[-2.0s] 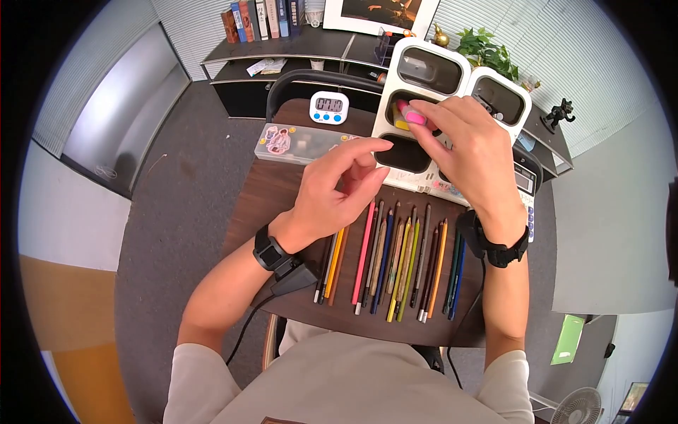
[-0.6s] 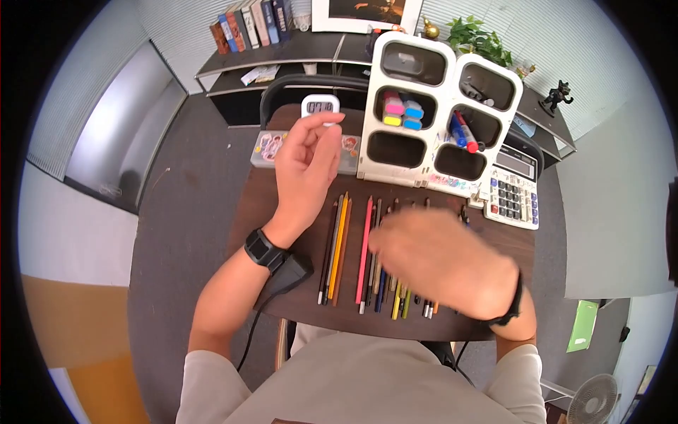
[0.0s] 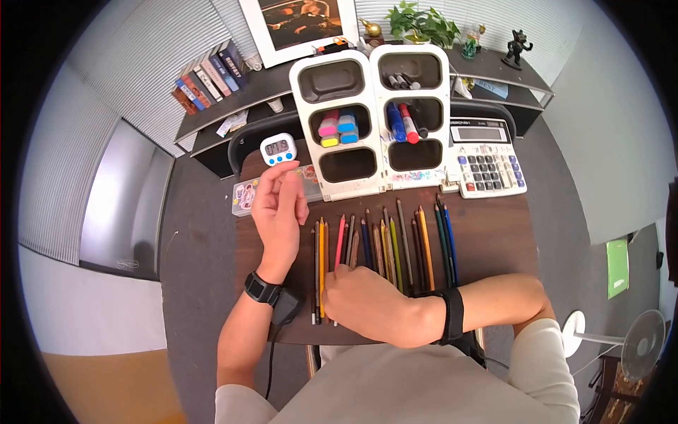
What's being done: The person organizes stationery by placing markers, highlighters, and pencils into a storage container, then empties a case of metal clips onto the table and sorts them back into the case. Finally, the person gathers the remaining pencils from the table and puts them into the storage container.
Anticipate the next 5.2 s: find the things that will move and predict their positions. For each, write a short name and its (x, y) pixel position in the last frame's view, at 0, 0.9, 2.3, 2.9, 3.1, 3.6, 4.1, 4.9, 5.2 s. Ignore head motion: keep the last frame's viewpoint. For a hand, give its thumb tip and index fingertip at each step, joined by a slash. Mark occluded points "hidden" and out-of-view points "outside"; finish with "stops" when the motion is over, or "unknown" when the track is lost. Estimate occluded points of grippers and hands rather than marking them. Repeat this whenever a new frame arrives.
short brown pencil: (355, 249) (363, 142) (344, 89) (344, 89) (344, 89) (344, 89) hidden hidden hidden
short dark pencil: hidden hidden (403, 289) (371, 251) (384, 52) (349, 89) (322, 94) hidden hidden
left hand: (293, 176)/(297, 163) (295, 177)/(304, 168) (312, 185)/(324, 180) (323, 189)/(332, 187) stops
right hand: (357, 305)/(352, 297) (327, 157)/(308, 136) (395, 260)/(398, 254) (365, 250)/(346, 241) (369, 70)/(358, 37) (355, 97)/(340, 80) (347, 102)/(331, 83) (333, 117)/(302, 99) (344, 106)/(325, 94)

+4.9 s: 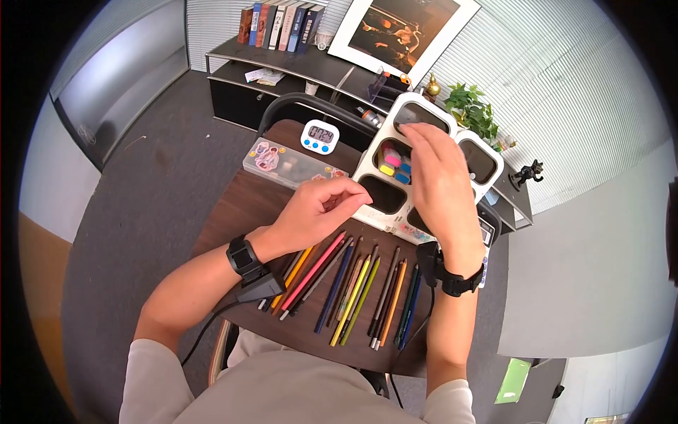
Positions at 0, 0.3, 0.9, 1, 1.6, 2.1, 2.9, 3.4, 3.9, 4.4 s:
short tan pencil: (349, 287) (349, 287) (349, 287) (349, 287) (370, 289) (453, 126) hidden hidden hidden hidden
blue pencil: (411, 307) (411, 307) (411, 307) (411, 307) (411, 307) (411, 307) (411, 307) (411, 307) (438, 298) (471, 284)
pink pencil: (314, 270) (314, 270) (314, 270) (316, 273) (327, 278) (333, 290) stops
golden yellow pencil: (293, 273) (293, 273) (300, 271) (305, 273) (316, 284) (320, 294) stops
left hand: (359, 201)/(365, 203) (359, 202)/(364, 205) (332, 255)/(291, 251) (333, 261)/(291, 260) (341, 266)/(305, 272) (340, 265)/(307, 270) (339, 267)/(306, 273) (358, 285)/(328, 286) (362, 263)/(341, 267) (370, 265)/(367, 268)
right hand: (415, 159)/(408, 129) (430, 158)/(425, 139) (358, 324)/(352, 313) (355, 328)/(349, 318) (352, 324)/(353, 319) (461, 133)/(471, 115) (430, 231)/(433, 222) (410, 295)/(416, 300) (421, 294)/(427, 293) (437, 286)/(445, 275)

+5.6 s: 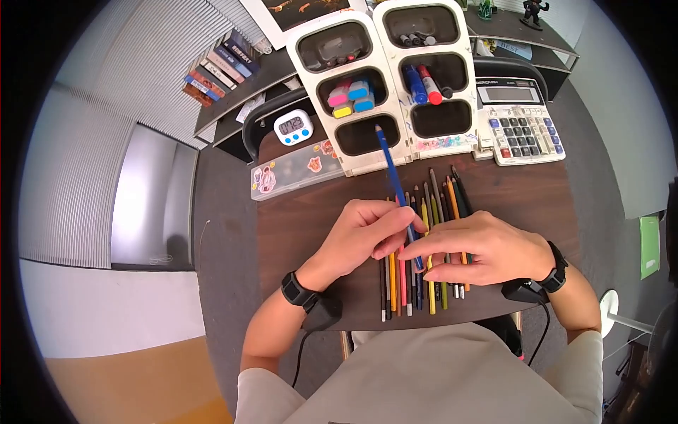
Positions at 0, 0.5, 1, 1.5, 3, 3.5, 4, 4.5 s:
blue pencil: (399, 197) (422, 198) (436, 182) (446, 148) (427, 144) stops
black pencil: (472, 225) (472, 225) (472, 225) (472, 225) (527, 177) (515, 163) (484, 154) (458, 139)
left hand: (406, 206)/(419, 232) (411, 212)/(419, 242) (391, 191)/(405, 223) stops
right hand: (431, 279)/(402, 253) (435, 280)/(423, 268) (459, 237)/(450, 222) (457, 180)/(446, 169) (517, 195)/(513, 183) (502, 205)/(497, 200) (502, 199)/(488, 180) (481, 163)/(473, 150)

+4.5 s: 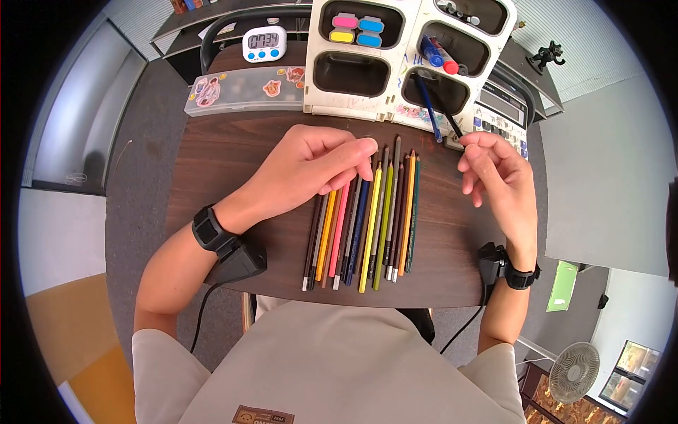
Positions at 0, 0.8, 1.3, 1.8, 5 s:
black pencil: (450, 119) (432, 111) (427, 107) stops
dark green pencil: (414, 214) (414, 214) (414, 214) (414, 214) (436, 112)
right hand: (464, 152)/(457, 136) (437, 174)/(437, 120) (424, 192)/(422, 124) (424, 190)/(428, 119) (460, 154)/(457, 120)

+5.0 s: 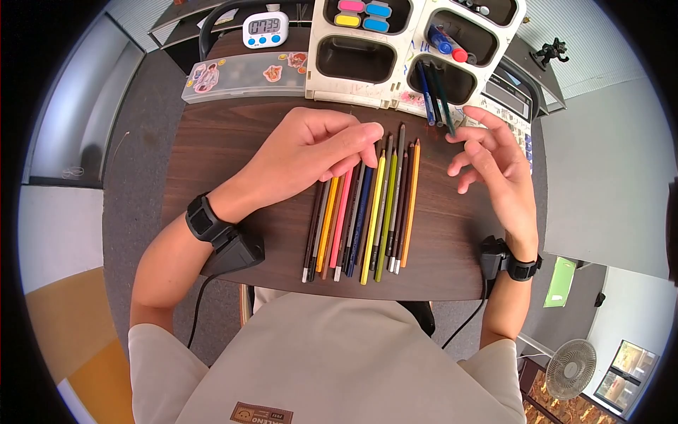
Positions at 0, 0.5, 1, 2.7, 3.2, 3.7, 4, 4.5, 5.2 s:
orange pencil: (411, 204) (411, 204) (411, 204) (485, 150) (458, 141) (469, 124) (459, 112) (444, 95) (444, 93)
right hand: (467, 143)/(464, 110) (460, 151)/(452, 124) (429, 202)/(431, 191) (470, 161)/(468, 150) (456, 191)/(446, 183) (476, 156)/(464, 122) (456, 156)/(451, 122) (456, 152)/(455, 108) (421, 211)/(416, 195)

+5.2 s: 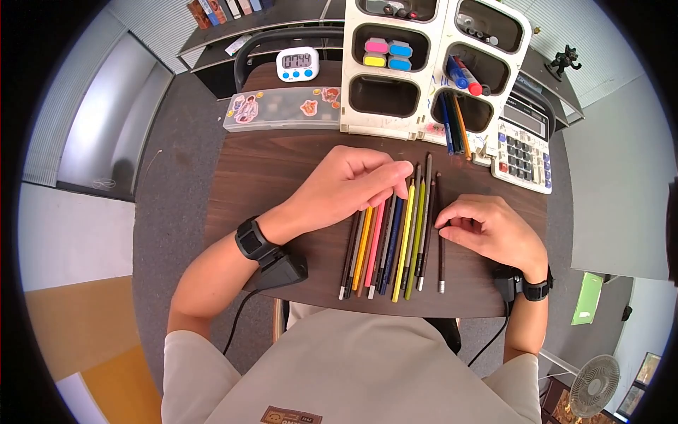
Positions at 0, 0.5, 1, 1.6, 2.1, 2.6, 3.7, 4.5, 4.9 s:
dark brown pencil with white end: (441, 232) (458, 204) (501, 192) (472, 174) (487, 161) (467, 132) hidden (474, 134) (474, 134)
dark brown pencil with white end: (428, 233) (428, 233) (428, 233) (428, 233) (428, 233) (428, 233) (428, 233) (451, 231) (460, 214)
right hand: (447, 235)/(442, 220) (469, 218)/(465, 198) (490, 199)/(494, 194) (467, 216)/(463, 217) (495, 174)/(482, 152) (479, 180)/(473, 142) (457, 217)/(455, 132) (454, 229)/(456, 215) (470, 225)/(465, 209)

